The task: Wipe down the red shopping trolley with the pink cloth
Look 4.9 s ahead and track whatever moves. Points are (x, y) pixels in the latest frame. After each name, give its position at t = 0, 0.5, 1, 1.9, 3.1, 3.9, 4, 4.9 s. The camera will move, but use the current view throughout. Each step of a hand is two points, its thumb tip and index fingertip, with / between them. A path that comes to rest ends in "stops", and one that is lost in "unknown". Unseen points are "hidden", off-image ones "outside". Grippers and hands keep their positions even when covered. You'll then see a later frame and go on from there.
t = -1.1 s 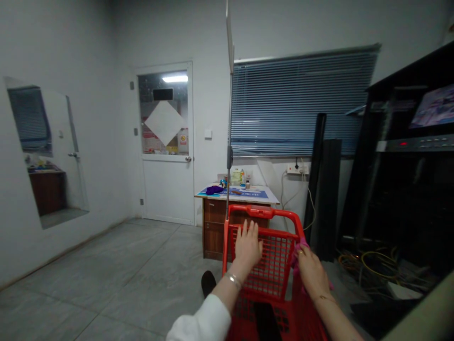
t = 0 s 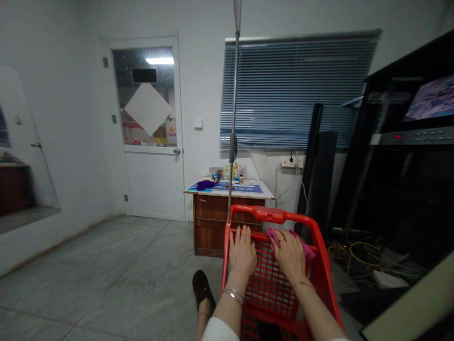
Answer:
pink cloth: (292, 244) (297, 250) (291, 244) (279, 240) (288, 242) (277, 239) (278, 239) (281, 240)
right hand: (274, 240)/(275, 231) (276, 239)/(275, 232) (275, 242)/(274, 233) (259, 237)/(258, 230) (272, 237)/(272, 231) (260, 236)/(259, 229) (262, 236)/(261, 229) (263, 236)/(263, 230)

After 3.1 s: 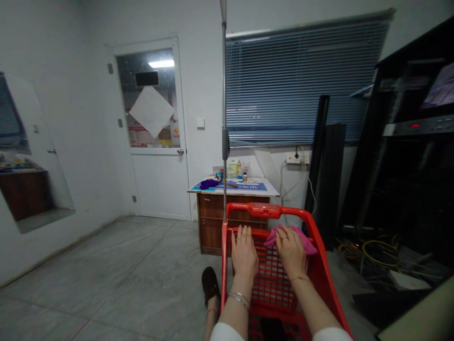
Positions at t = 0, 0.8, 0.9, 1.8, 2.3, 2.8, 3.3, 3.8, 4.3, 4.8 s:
pink cloth: (293, 241) (281, 237) (282, 237) (285, 238) (287, 240) (293, 241) stops
right hand: (275, 235)/(276, 229) (263, 234)/(262, 227) (265, 234)/(264, 227) (266, 235)/(266, 228) (269, 233)/(270, 229) (276, 234)/(278, 229) (273, 234)/(275, 228) (277, 233)/(278, 228) stops

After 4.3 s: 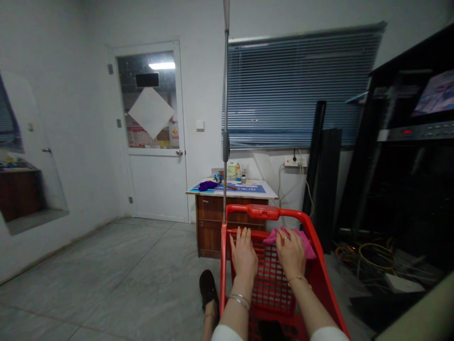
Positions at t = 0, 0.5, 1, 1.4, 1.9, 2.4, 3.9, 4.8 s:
pink cloth: (293, 242) (291, 241) (284, 240) (280, 239) (279, 238) (279, 240) (289, 240) (290, 241)
left hand: (247, 244)/(251, 229) (246, 246)/(250, 229) (246, 247)/(251, 230) (246, 247)/(251, 229) (247, 247)/(251, 230) (248, 247)/(252, 230) (256, 237)/(253, 229) (254, 237)/(252, 229)
right hand: (277, 234)/(278, 229) (275, 232)/(276, 231) (268, 234)/(267, 230) (260, 233)/(261, 228) (258, 234)/(258, 228) (258, 232)/(259, 229) (271, 233)/(273, 226) (273, 233)/(273, 227)

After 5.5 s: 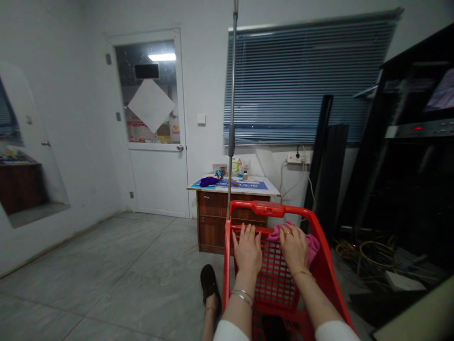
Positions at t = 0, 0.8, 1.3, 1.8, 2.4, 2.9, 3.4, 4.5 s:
red shopping trolley: (275, 282) (275, 285) (275, 284) (273, 283) (273, 283) (272, 285) (277, 285) (276, 293)
pink cloth: (298, 240) (298, 242) (298, 242) (290, 240) (283, 238) (282, 238) (333, 253) (324, 288)
right hand: (281, 231)/(280, 225) (277, 230)/(278, 226) (274, 230)/(276, 225) (270, 231)/(272, 225) (266, 230)/(266, 224) (266, 231)/(265, 224) (305, 237)/(308, 234) (335, 299)/(319, 276)

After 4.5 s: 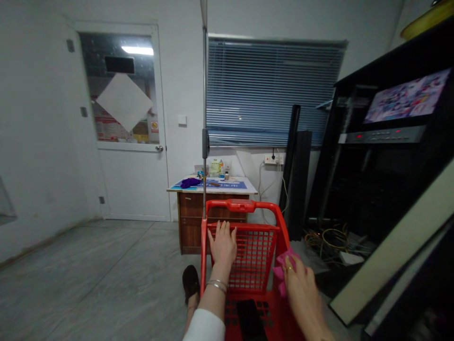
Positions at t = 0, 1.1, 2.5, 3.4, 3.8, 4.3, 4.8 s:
red shopping trolley: (247, 279) (249, 291) hidden (256, 276) (246, 276) (232, 270) (230, 269)
pink cloth: (284, 269) (290, 285) hidden hidden (286, 244) (278, 251) (275, 255)
left hand: (234, 231)/(231, 223) (237, 236)/(230, 223) (280, 275)/(269, 247) (234, 251)/(227, 231) (228, 247)/(225, 226) (274, 276)/(265, 251) (263, 282)/(259, 258)
right hand: (292, 276)/(282, 260) (292, 286)/(281, 271) unknown

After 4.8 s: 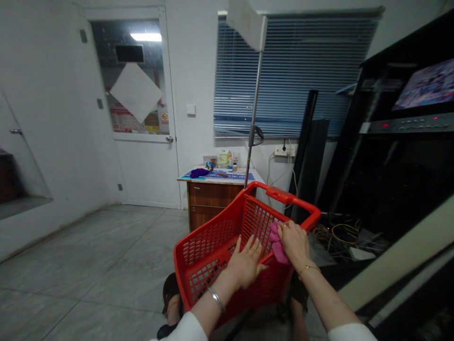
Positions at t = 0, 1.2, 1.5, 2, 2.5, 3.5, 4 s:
red shopping trolley: (236, 252) (226, 239) (232, 243) (234, 246) (238, 246) (240, 240) (238, 244)
pink cloth: (280, 242) (271, 228) (263, 240) (262, 239) (277, 240) (277, 232) (272, 236)
left hand: (267, 266)/(264, 245) (253, 239)/(244, 219) (231, 237)/(227, 224) (219, 225)/(220, 222) (221, 224)/(220, 226) stops
right hand: (279, 227)/(281, 229) (270, 210)/(265, 202) (242, 224)/(243, 219) (241, 220)/(241, 216) (256, 220)/(256, 214) (262, 213)/(261, 215) (255, 216)/(256, 218)

